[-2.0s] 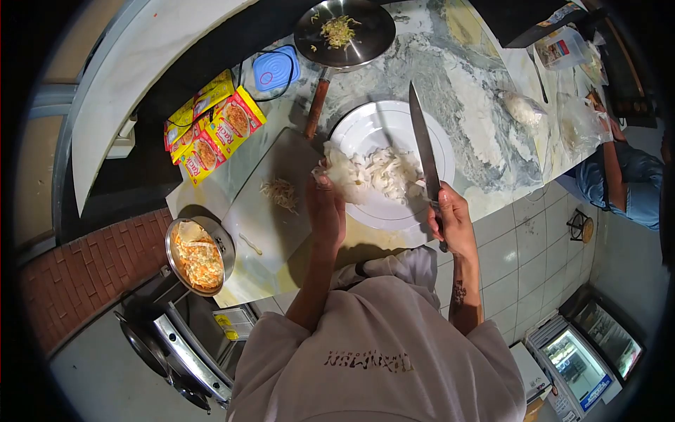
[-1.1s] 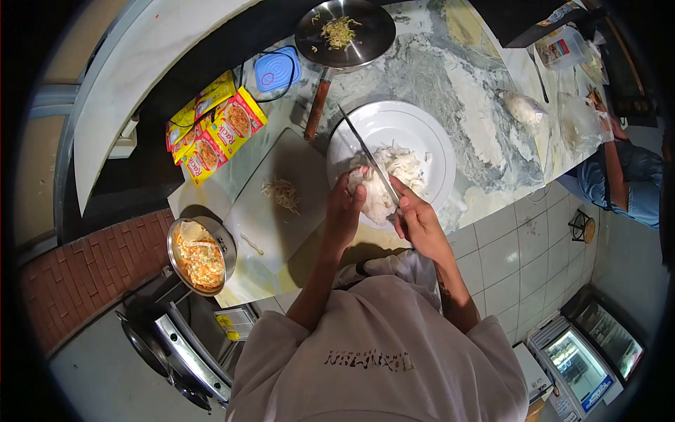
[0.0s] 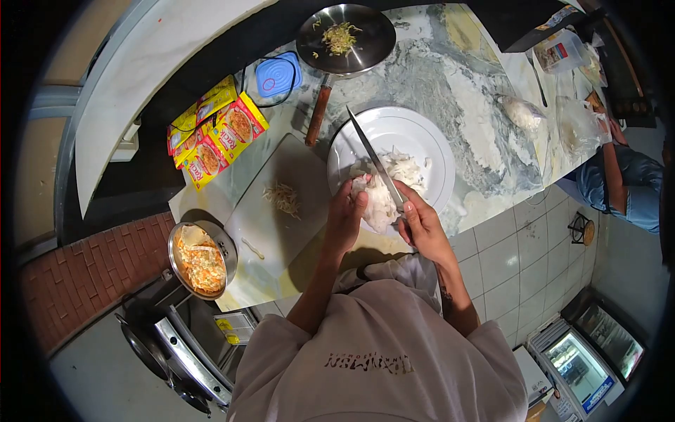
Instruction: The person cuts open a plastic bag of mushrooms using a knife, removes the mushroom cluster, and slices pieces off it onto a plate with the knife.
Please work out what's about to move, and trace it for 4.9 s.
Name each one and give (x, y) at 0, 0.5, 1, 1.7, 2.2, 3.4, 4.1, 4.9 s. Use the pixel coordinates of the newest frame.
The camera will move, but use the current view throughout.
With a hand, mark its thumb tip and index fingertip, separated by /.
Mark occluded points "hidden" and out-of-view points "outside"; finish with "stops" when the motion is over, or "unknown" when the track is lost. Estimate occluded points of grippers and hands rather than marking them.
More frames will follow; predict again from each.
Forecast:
long kitchen knife: (385, 177) (392, 171) (410, 174) (387, 182) (381, 185) (415, 170) (406, 170) (384, 184)
left hand: (363, 191)/(367, 179) (359, 193)/(369, 181) (356, 192)/(367, 184) (374, 191)/(373, 177) (392, 214)/(376, 176) (388, 222)/(382, 179) (386, 211)/(374, 174) (388, 213)/(375, 177)
right hand: (406, 202)/(392, 187) (413, 197)/(392, 190) (428, 198)/(401, 194) (406, 205)/(397, 195) (404, 213)/(407, 184) (425, 198)/(408, 185) (417, 194)/(421, 182) (402, 205)/(399, 180)

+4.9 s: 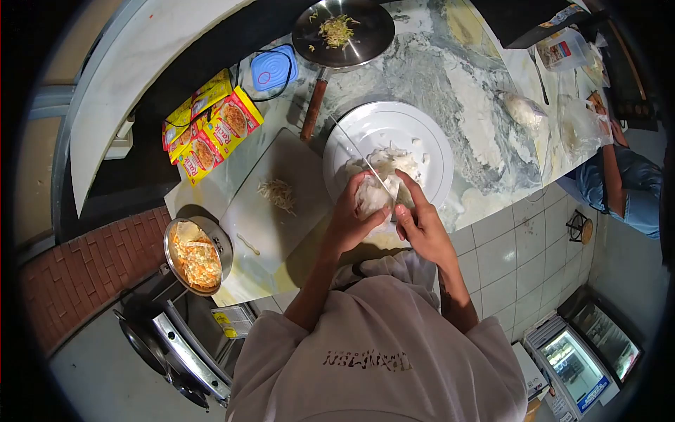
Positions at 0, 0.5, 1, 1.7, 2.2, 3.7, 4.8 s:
long kitchen knife: (380, 181) (386, 173) (389, 179) (383, 182) (398, 178) (409, 172) (388, 183)
right hand: (398, 203)/(396, 177) (404, 200)/(392, 185) (415, 198)/(399, 179) (397, 212)/(396, 187) (414, 202)/(394, 190) (412, 195)/(414, 172) (404, 210)/(394, 194)

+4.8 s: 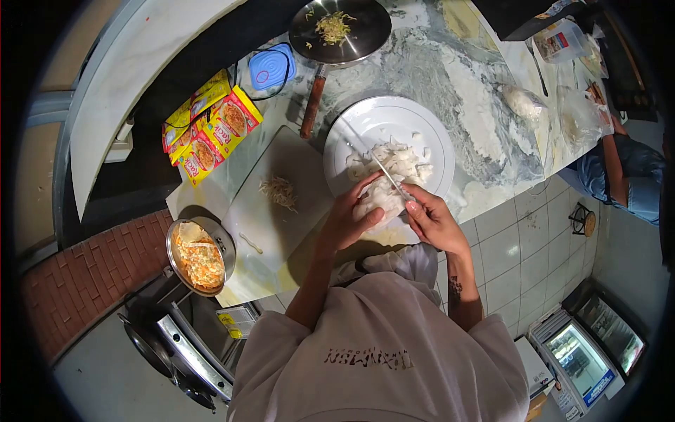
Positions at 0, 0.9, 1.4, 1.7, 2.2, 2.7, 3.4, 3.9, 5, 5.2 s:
long kitchen knife: (389, 177) (393, 175) (415, 167) (390, 176) (397, 174) (414, 168) (390, 179) stops
white oyster mushroom cluster: (380, 200) (380, 198) (382, 198) (382, 197) (379, 205) (366, 194) (367, 194) (364, 194) (372, 197) (373, 200)
left hand: (385, 213)/(378, 175) (384, 206)/(377, 174) (372, 195)/(383, 174) (377, 188)/(374, 176) (362, 193)/(366, 180) (341, 183)/(365, 176) (349, 172)/(376, 176) (348, 170)/(376, 176) (371, 195)/(372, 180) (372, 195)/(374, 182)
right hand: (406, 203)/(395, 188) (413, 202)/(397, 185) (426, 187)/(406, 180) (415, 204)/(402, 186) (414, 198)/(394, 189) (427, 190)/(406, 180) (408, 203)/(390, 185) (398, 206)/(390, 184) (410, 206)/(400, 181) (408, 207)/(396, 187)

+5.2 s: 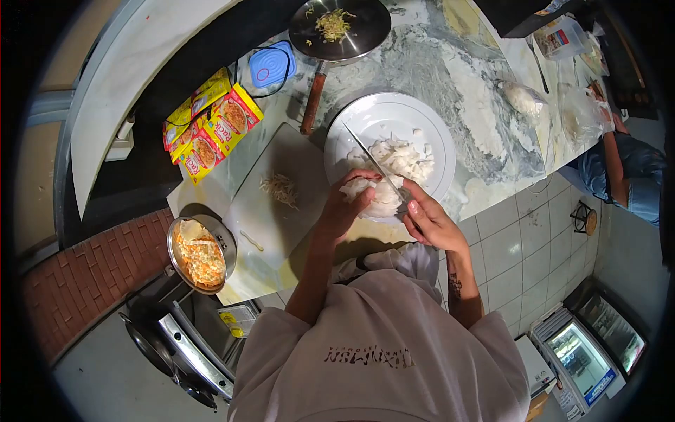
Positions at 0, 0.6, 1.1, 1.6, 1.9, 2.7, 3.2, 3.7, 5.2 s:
long kitchen knife: (385, 176) (390, 174) (403, 170) (406, 170) (389, 175) (416, 157) (384, 177) (395, 174) (383, 175)
left hand: (373, 191)/(375, 178) (373, 190)/(380, 183) (383, 201)/(384, 185) (378, 201)/(376, 182) (387, 205)/(384, 184) (383, 208)/(380, 186) (386, 210)/(379, 179) (380, 207)/(378, 175) (382, 186)/(371, 171)
right hand: (408, 203)/(396, 183) (407, 201)/(397, 182) (413, 194)/(402, 179) (420, 187)/(409, 173) (409, 199)/(397, 182) (424, 176)/(409, 171) (405, 201)/(396, 185) (409, 196)/(395, 189) (398, 199)/(400, 183)

